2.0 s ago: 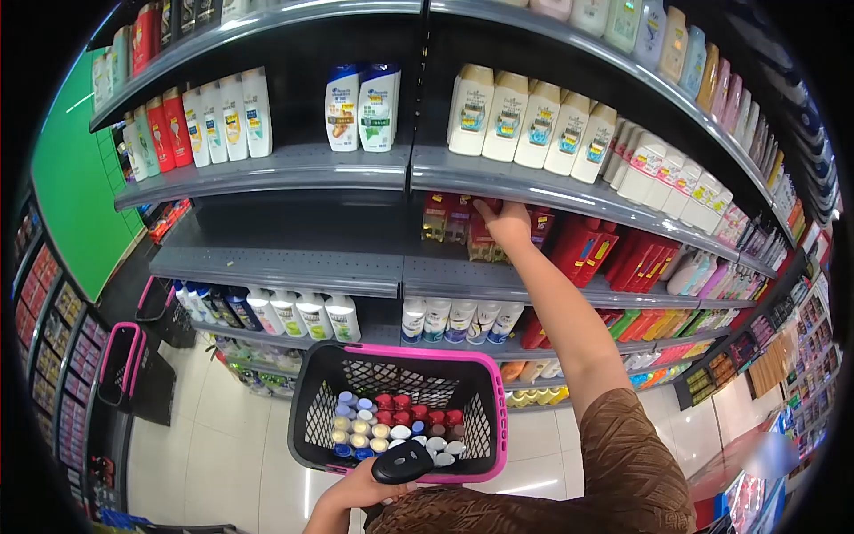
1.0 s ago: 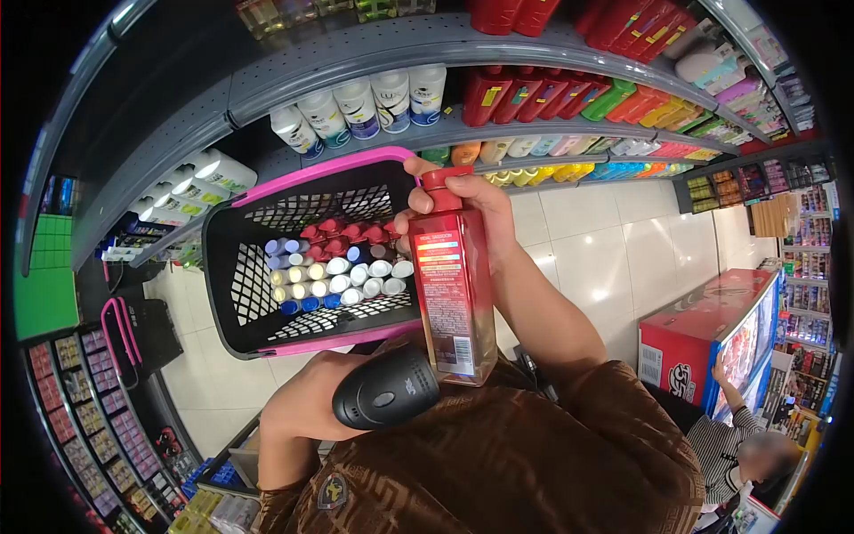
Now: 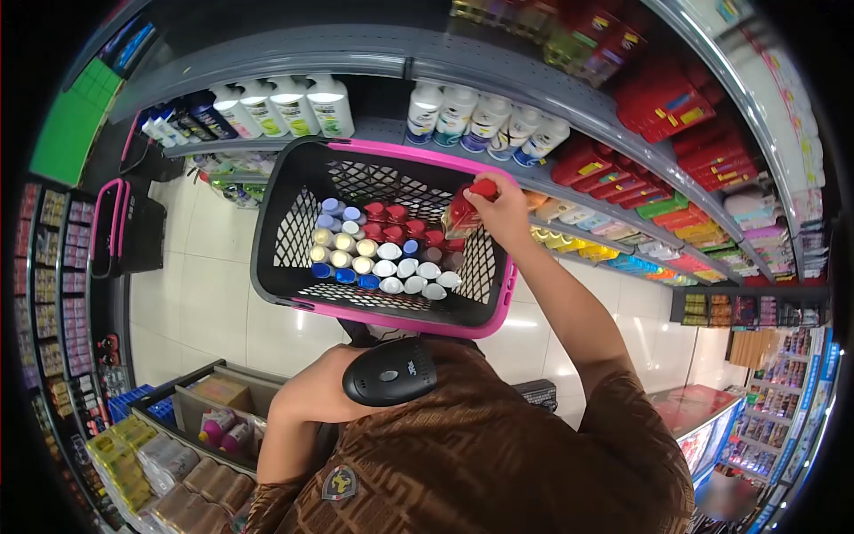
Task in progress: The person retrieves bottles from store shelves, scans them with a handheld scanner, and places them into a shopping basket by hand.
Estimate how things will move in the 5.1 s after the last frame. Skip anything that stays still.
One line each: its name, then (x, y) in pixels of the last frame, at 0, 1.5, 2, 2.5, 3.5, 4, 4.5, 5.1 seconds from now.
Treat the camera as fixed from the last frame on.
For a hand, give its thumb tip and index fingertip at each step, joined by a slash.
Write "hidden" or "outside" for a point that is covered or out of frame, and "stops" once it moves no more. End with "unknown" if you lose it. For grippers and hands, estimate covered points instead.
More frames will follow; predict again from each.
black handheld barcode scanner: (390, 372) (310, 313) (317, 297) (450, 306) (434, 317) (454, 352) (416, 342) (319, 325)
red and clear pump bottle: (467, 210) (436, 223) stops
red and clear pump bottle: (576, 37) (576, 37) (576, 37) (576, 37) (608, 195) (541, 316) (509, 237) (464, 212)
left hand: (398, 410)/(396, 378) (321, 345)/(320, 327) (321, 337)/(331, 309) (457, 347)/(449, 331) (454, 364)/(453, 330) (441, 378)/(446, 357) (423, 383)/(428, 358) (329, 361)/(333, 338)
right hand: (470, 195)/(481, 180) (424, 237)/(446, 212) (412, 287)/(415, 274) (556, 163)/(571, 139) (696, 165)/(686, 143) (601, 232)/(573, 213) (550, 190)/(547, 180) (460, 207)/(474, 196)

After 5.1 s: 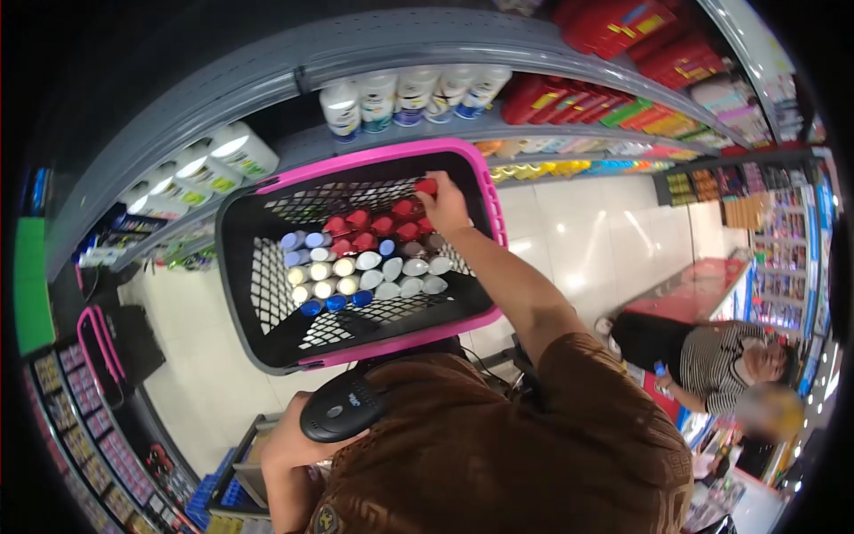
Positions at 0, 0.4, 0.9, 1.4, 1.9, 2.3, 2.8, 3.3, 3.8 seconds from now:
black handheld barcode scanner: (342, 407) (339, 397) (357, 382) (355, 380) (272, 362) (246, 374) (278, 492) (236, 410) (194, 397)
red and clear pump bottle: (427, 194) (428, 206) (425, 209) stops
left hand: (368, 437)/(360, 412) (363, 430)/(356, 403) (384, 411)/(373, 389) (384, 405)/(371, 383) (311, 400)/(295, 366) (277, 424)/(252, 373) (324, 455)/(310, 426) (248, 460)/(238, 432) (190, 437)/(185, 409)
right hand: (421, 193)/(431, 176) (429, 210)/(434, 190) (432, 210)/(432, 199) (422, 209)/(421, 196) (338, 312)/(333, 304) (273, 408)/(257, 368) (262, 507)/(243, 485) (222, 433)/(211, 416) (181, 411)/(175, 394)

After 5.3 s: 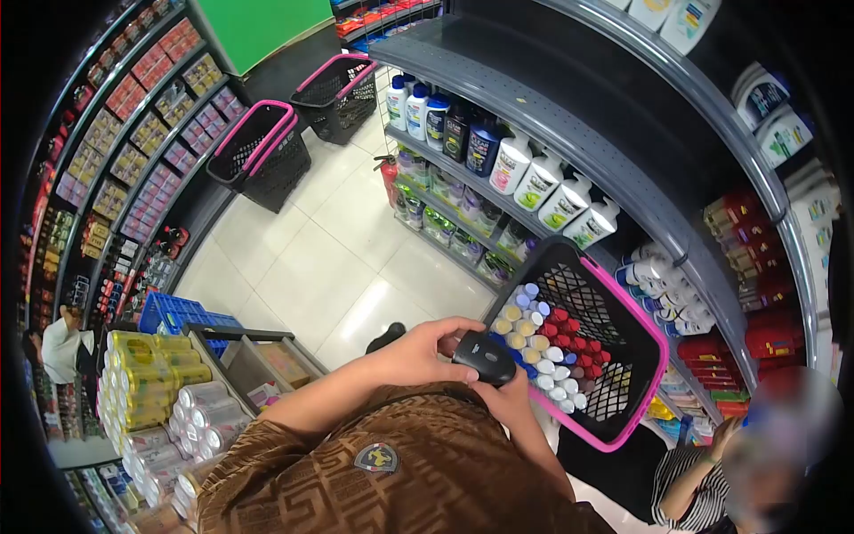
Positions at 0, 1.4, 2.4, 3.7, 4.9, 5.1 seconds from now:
black handheld barcode scanner: (483, 358) (493, 273) (489, 278) (528, 310) (450, 292) (439, 287)
left hand: (473, 378)/(486, 329) outside outside (519, 333)/(519, 323) (462, 309)/(459, 305) (451, 307)/(449, 302)
right hand: (469, 378)/(477, 352) (472, 277)/(481, 272) (467, 277)/(473, 275) (517, 351)/(532, 318) (503, 356)/(507, 352) (499, 346)/(501, 345)

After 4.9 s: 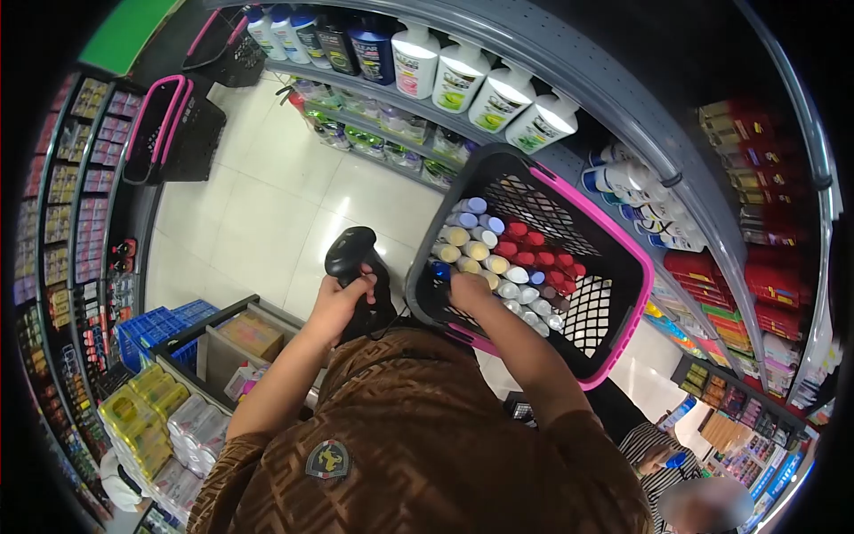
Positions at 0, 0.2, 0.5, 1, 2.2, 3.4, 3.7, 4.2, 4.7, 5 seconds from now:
black handheld barcode scanner: (352, 260) (337, 258) (338, 248) (431, 274) (465, 260) (371, 199) (370, 220) (377, 222) stops
white shampoo bottle with blue cap: (440, 271) (440, 271) (449, 270) (473, 328) (349, 272) (163, 83) outside outside stops
left hand: (370, 279)/(368, 271) (356, 281)/(354, 273) (359, 272)/(356, 266) (442, 325)/(452, 283) (325, 268)/(393, 242) (165, 93)/(192, 73) outside outside outside outside
right hand: (453, 293)/(458, 286) (449, 278)/(452, 275) (456, 284)/(465, 274) (534, 284)/(533, 291) (469, 277)/(472, 265) (359, 215)/(375, 205) (365, 237)/(380, 227) (374, 238)/(388, 232) stops

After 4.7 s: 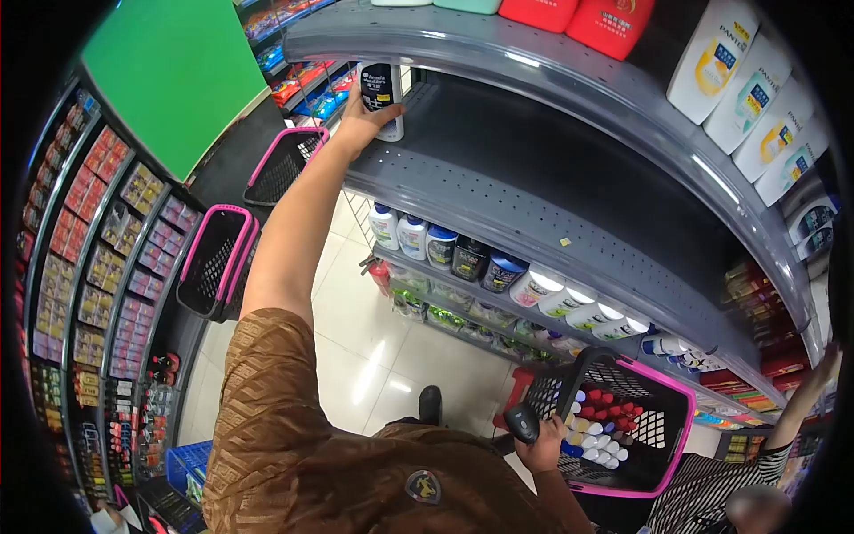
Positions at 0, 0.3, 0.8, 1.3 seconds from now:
left hand: (405, 110)/(380, 87) (402, 111)/(379, 93) (402, 114)/(377, 94) (402, 128)/(373, 117)

